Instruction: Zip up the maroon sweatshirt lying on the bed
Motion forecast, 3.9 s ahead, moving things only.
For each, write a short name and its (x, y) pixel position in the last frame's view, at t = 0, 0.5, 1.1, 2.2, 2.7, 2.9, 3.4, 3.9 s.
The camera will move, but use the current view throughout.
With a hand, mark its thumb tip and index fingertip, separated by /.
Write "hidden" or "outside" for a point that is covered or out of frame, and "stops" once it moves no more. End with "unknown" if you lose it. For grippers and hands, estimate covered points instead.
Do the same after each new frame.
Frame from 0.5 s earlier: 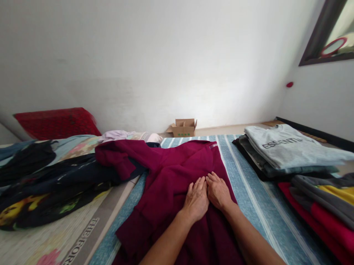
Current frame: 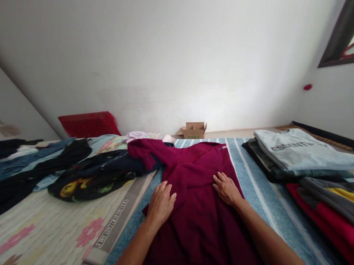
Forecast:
left hand: (174, 193)/(172, 186) (162, 195)/(158, 198) (147, 178)/(141, 179) (208, 185)/(208, 182) (242, 228)/(237, 223) (253, 230)/(247, 230) (210, 200)/(206, 204) (200, 187)/(196, 187)
right hand: (215, 185)/(213, 177) (213, 186)/(213, 177) (213, 185)/(213, 177) (214, 186)/(212, 178) (222, 184)/(217, 174) stops

